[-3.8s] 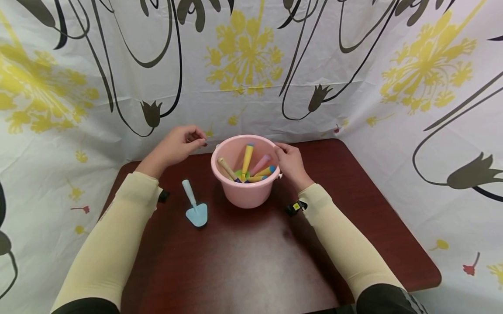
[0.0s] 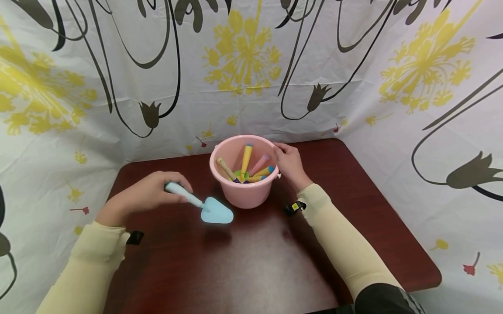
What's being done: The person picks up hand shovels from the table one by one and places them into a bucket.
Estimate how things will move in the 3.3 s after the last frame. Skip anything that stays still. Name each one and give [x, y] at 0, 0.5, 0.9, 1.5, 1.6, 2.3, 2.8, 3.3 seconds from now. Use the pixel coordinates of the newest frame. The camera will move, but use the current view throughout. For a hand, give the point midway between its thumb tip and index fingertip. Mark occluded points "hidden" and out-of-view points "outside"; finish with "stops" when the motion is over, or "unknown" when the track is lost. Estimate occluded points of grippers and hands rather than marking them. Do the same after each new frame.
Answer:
light blue toy shovel: [203, 206] [211, 185] [222, 163] [232, 168] [234, 170] [236, 170] stops
left hand: [192, 196] [196, 177] [208, 156] [228, 157] [230, 158] [238, 159] stops

